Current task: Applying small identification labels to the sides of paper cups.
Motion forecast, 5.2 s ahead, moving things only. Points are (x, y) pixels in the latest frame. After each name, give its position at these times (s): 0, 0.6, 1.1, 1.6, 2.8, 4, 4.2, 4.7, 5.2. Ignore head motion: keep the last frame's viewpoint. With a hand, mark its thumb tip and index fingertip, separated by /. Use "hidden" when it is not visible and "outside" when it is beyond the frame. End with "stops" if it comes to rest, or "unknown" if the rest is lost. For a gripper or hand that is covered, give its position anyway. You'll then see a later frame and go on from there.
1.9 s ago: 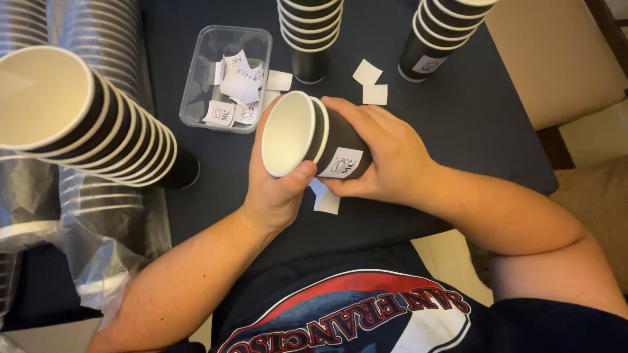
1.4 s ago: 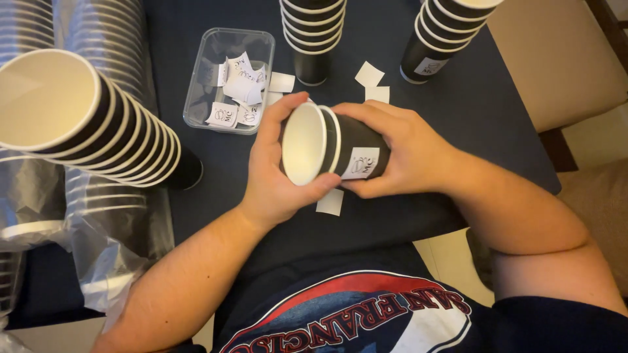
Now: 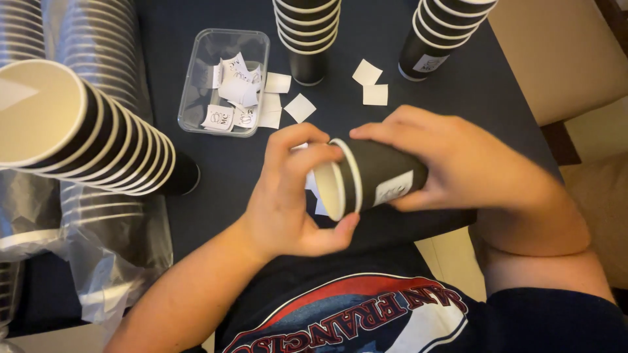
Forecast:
black paper cup with MC label: (385, 175) (432, 103) (547, 1) hidden hidden hidden hidden hidden hidden
black paper cup: (336, 184) (322, 161) (325, 147) (332, 155) (335, 107) stops
left hand: (355, 209)/(336, 149) (308, 207)/(287, 139) (327, 181)/(320, 116) (346, 177)/(338, 113) (251, 111)/(235, 130) (328, 170)/(336, 168) (328, 171)/(338, 167) (329, 174)/(336, 171) (328, 181)/(337, 173)
right hand: (395, 198)/(355, 136) (427, 151)/(415, 65) outside outside (329, 141)/(331, 71) (342, 176)/(340, 169) (343, 171)/(338, 164) (349, 176)/(342, 172) (352, 180)/(342, 174)

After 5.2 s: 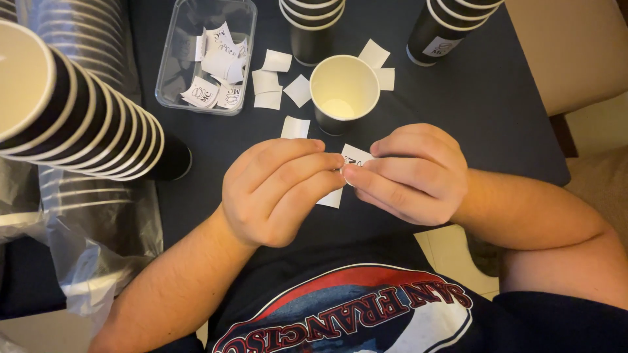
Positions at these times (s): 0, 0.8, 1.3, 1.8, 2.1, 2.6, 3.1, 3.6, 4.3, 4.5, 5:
white MC logo sticker: (355, 160) (357, 163) (357, 164) (358, 165) (359, 165) (359, 165) (361, 164) (361, 164) (360, 164) (358, 166) (348, 172)
left hand: (333, 178)/(343, 169) (331, 181)/(340, 176) (331, 184)/(340, 178) (334, 181)/(338, 179) (333, 181)/(339, 180) (334, 182)/(338, 181) (334, 181)/(337, 178) (333, 181)/(339, 177) (332, 180)/(334, 179) (329, 185)/(335, 184) (327, 189)/(335, 186)
right hand: (359, 177)/(348, 170) (361, 181)/(351, 175) (360, 171)/(351, 176) (360, 174)/(351, 176) (372, 172)/(349, 177) (369, 172)/(350, 178) (365, 164)/(348, 173) (365, 162)/(350, 174) (368, 162)/(348, 175) (364, 169)/(348, 177) (349, 191)/(345, 182)

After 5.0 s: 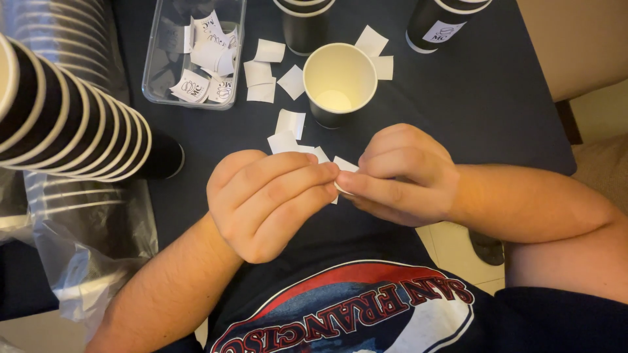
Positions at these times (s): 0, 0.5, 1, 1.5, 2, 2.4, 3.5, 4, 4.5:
white MC logo sticker: (345, 168) (344, 161) (345, 159) (347, 158) (340, 163) (343, 178) (346, 167) (425, 27) (368, 38)
white sticker backing paper: hidden hidden hidden hidden hidden hidden (334, 185) (226, 58) (216, 68)
left hand: (323, 186)/(332, 183) (320, 173)/(332, 173) (321, 172)/(333, 172) (321, 168)/(332, 171) (322, 169)/(331, 169) (324, 167)/(326, 161) (337, 161)/(330, 165) (218, 80)/(215, 79) (264, 95)/(237, 62)
right hand: (347, 187)/(342, 178) (347, 176)/(344, 167) (346, 171)/(343, 167) (347, 166)/(342, 169) (343, 179)/(340, 168) (377, 179)/(339, 164) (358, 167)/(348, 168) (420, 61)/(444, 31) (331, 115)/(390, 37)

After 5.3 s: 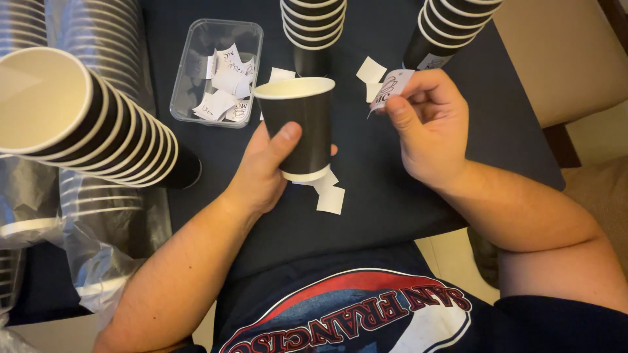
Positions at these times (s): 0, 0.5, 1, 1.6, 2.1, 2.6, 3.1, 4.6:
black paper cup: (299, 127) (304, 131) (312, 138) (304, 127) (305, 127) (310, 131) (317, 144) hidden
white MC logo sticker: (390, 90) (364, 135) (341, 142) (332, 146) (331, 145) (336, 151) (328, 164) hidden
left hand: (298, 131)/(313, 110) (292, 119)/(307, 89) (298, 115)/(308, 93) (253, 107)/(302, 88) (250, 111)/(303, 89) (259, 131)/(294, 103) (264, 121)/(304, 109) (288, 126)/(249, 96)
right hand: (390, 98)/(398, 89) (371, 129)/(374, 125) (344, 145)/(349, 141) (337, 145)/(347, 143) (336, 147)/(345, 146) (321, 161)/(350, 153) (340, 137)/(363, 167) outside

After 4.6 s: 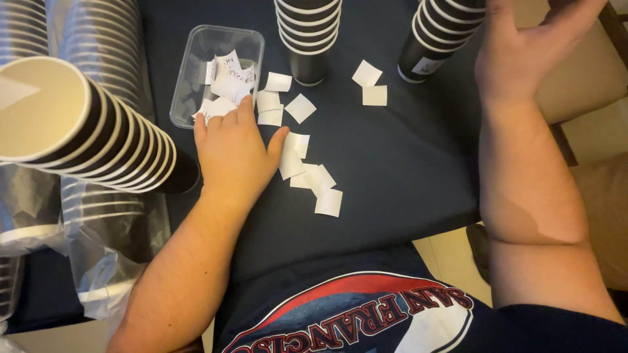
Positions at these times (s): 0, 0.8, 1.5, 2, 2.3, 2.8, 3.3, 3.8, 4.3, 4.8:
clear plastic tub of labels: (218, 77) (226, 93) (223, 94) (228, 91) (232, 94) (234, 94) (235, 106) (248, 108) stops
left hand: (285, 130)/(246, 101) (271, 109)/(246, 104) (234, 122)/(237, 110) (239, 120)/(239, 100) (232, 107)/(237, 80) (263, 137)/(250, 138) (264, 154)/(263, 146) (265, 171)/(274, 174) (261, 176)/(272, 174) (261, 178)/(273, 177)

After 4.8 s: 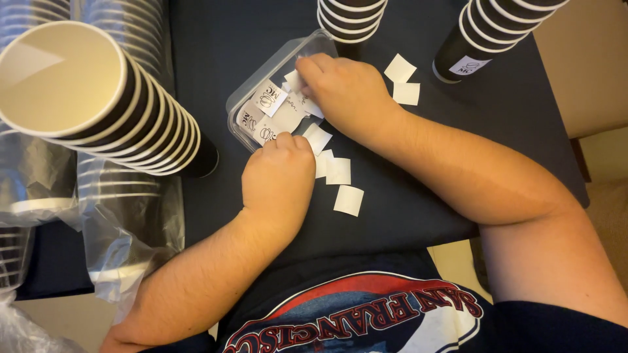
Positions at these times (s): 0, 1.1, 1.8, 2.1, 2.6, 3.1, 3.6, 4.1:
clear plastic tub of labels: (283, 95) (283, 96) (281, 92) (274, 86) stops
left hand: (281, 164)/(294, 164) (295, 150)/(291, 154) (282, 158)/(294, 162) (279, 154)/(287, 152) stops
right hand: (311, 87)/(312, 77) (279, 116)/(271, 107) (276, 113)/(269, 110) (288, 125)/(274, 112) (295, 115)/(278, 85) (296, 93)/(281, 76) (309, 80)/(290, 73) (303, 120)/(288, 88)

